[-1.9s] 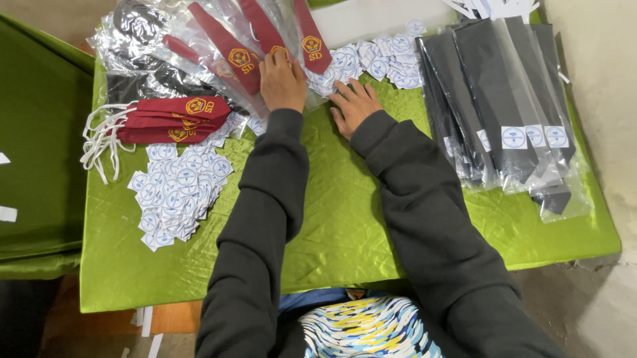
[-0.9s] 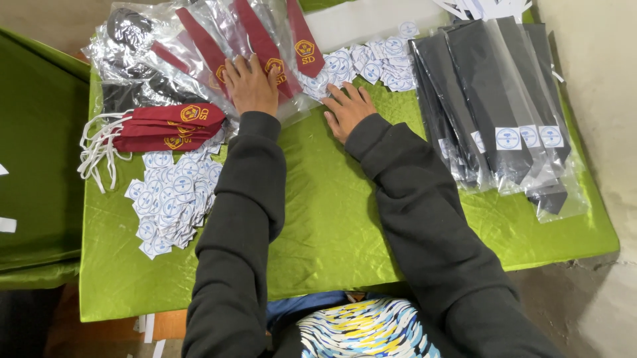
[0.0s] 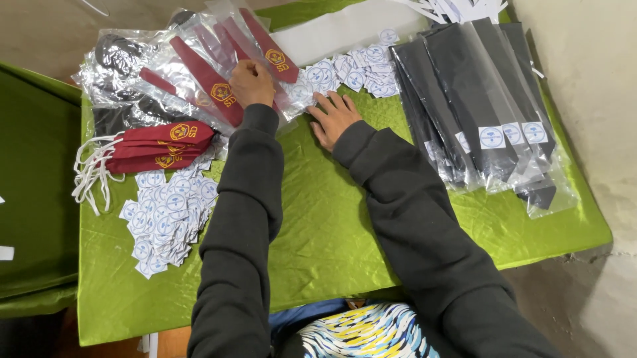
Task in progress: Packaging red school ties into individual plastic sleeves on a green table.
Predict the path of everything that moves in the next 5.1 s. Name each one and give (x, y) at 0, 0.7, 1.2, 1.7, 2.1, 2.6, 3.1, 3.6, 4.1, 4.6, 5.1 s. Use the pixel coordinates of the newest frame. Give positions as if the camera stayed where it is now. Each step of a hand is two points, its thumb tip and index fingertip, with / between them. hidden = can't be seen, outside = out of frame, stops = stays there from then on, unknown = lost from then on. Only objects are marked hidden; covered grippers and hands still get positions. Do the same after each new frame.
pointed red tie in plastic sleeve: (270, 50) (265, 53) (272, 71) (272, 71) (272, 71) (272, 71) (272, 71) (272, 71) (263, 67) (271, 66) (271, 66)
square-ended red tie in plastic sleeve: (209, 80) (209, 80) (209, 80) (209, 80) (209, 80) (219, 85) (209, 88) (215, 103) stops
square-ended red tie in plastic sleeve: (242, 45) (242, 45) (242, 45) (242, 45) (241, 67) (251, 63) (257, 94) stops
left hand: (256, 66)/(261, 67) (281, 84)/(272, 82) (205, 137)/(201, 133) (204, 137)/(190, 134) (258, 76)/(257, 80) (263, 80)/(262, 90) (259, 93)/(241, 89) (282, 97)/(264, 76) (297, 102)/(278, 80) (208, 124)/(198, 112) (219, 143)/(217, 134)
right hand: (311, 123)/(309, 107) (312, 123)/(312, 108) (313, 120)/(314, 112) (310, 144)/(311, 132) (305, 145)/(301, 117) (303, 141)/(305, 117) (306, 138)/(305, 120) (306, 138)/(307, 119) (306, 138)/(307, 111) (331, 112)/(332, 100) (330, 114)/(328, 110)

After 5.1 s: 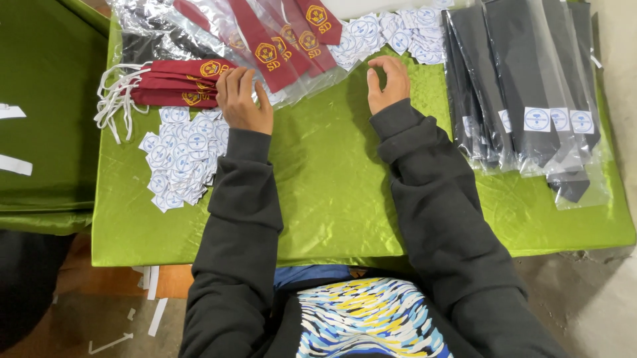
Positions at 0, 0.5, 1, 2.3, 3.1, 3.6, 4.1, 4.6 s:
pointed red tie in plastic sleeve: (315, 14) (315, 14) (315, 14) outside outside outside outside outside
square-ended red tie in plastic sleeve: (259, 42) (258, 36) (238, 26) (191, 63) stops
square-ended red tie in plastic sleeve: (303, 34) (303, 34) (303, 34) (303, 34) (303, 34) (305, 50) (309, 30) (289, 35)
left hand: (254, 81)/(253, 71) (283, 76)/(269, 61) (260, 73)/(241, 50) (272, 77)/(263, 61) (282, 69)/(265, 52) (295, 80)/(287, 59) (295, 77)/(275, 51) (287, 75)/(264, 55)
right hand: (371, 69)/(369, 65) (325, 12)/outside (253, 45)/(257, 30) (295, 4)/outside outside (303, 41)/(310, 22) (302, 7)/outside unknown

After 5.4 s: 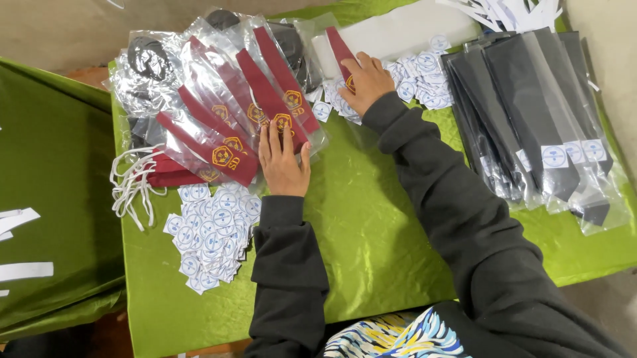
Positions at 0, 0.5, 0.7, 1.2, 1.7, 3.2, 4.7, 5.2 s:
pointed red tie in plastic sleeve: (344, 60) (329, 56) (318, 64) (323, 84) stops
red tie with white cord: hidden hidden hidden hidden (167, 169) (323, 167) (373, 180) (385, 160)
red tie with white cord: hidden hidden hidden hidden (168, 172) (322, 176) (346, 190) (274, 203)
left hand: (306, 142)/(286, 125) (306, 142)/(283, 124) (307, 141)/(284, 123) (170, 179)/(157, 177) (186, 175)/(164, 178) (301, 160)/(285, 147) (310, 173)/(307, 154) (206, 142)/(222, 136)
right hand: (341, 85)/(343, 61) (344, 59)/(334, 42) (335, 62)/(328, 52) (398, 146)/(389, 144) (403, 154)/(394, 154) (394, 153)/(383, 153) (382, 183)/(380, 178) (394, 153)/(398, 160)

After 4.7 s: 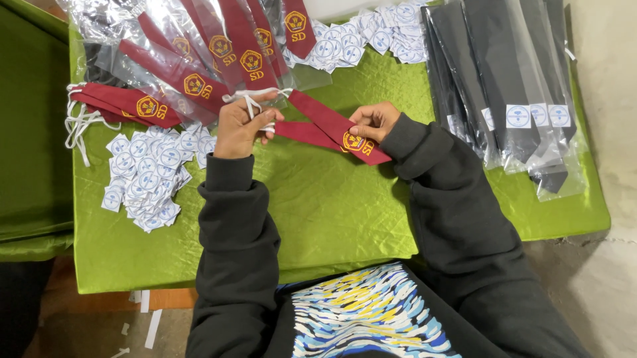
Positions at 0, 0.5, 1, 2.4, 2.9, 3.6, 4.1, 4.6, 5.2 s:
square-ended red tie in plastic sleeve: (176, 75) (176, 75) (176, 75) (172, 81) (179, 76) (183, 73) (148, 8) (195, 43) (169, 51)
red tie in plastic sleeve: (167, 45) (167, 45) (167, 45) (167, 45) (167, 45) (182, 54) (192, 37) (202, 21) (179, 19)
red tie with white cord: (338, 127) (355, 114) (346, 115) (347, 124) stops
red tie with white cord: (309, 134) (215, 118) (188, 132) stops
left hand: (273, 113)/(272, 93) (143, 37)/(163, 37) (115, 88)/(34, 93) (164, 88)/(117, 79) (163, 82)/(125, 84) (176, 72)/(158, 93) outside (176, 37)/(160, 42) (220, 37)/(196, 21)
right hand: (348, 133)/(346, 128) (365, 106)/(368, 114) (352, 112)/(360, 113) (359, 125)/(357, 117) stops

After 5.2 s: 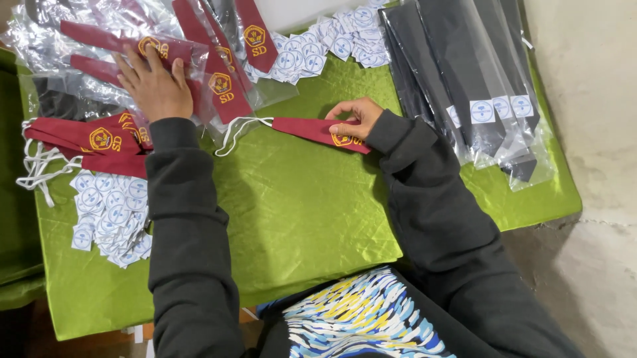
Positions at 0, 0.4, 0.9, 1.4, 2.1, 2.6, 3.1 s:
pointed red tie in plastic sleeve: (253, 31) (253, 31) (239, 27) (256, 32) (265, 46) stops
square-ended red tie in plastic sleeve: (124, 77) (137, 88) stops
square-ended red tie in plastic sleeve: (213, 65) (213, 65) (192, 33) (212, 84) stops
red tie in plastic sleeve: (129, 44) (139, 37) (143, 49) stops
red tie with white cord: (320, 132) (320, 133) (320, 133) (319, 134) (313, 153) (313, 147) (319, 146)
left hand: (177, 57)/(150, 43) (204, 53)/(192, 31) (277, 57)/(251, 33) (260, 70)/(262, 39) (292, 128)/(288, 114) (152, 143)/(150, 134) (314, 164)/(307, 138)
right hand: (329, 131)/(327, 122) (329, 132)/(326, 123) (329, 133)/(327, 123) (328, 133)/(326, 124) (319, 150)/(313, 146) (344, 136)/(338, 119) (319, 160)/(310, 137)

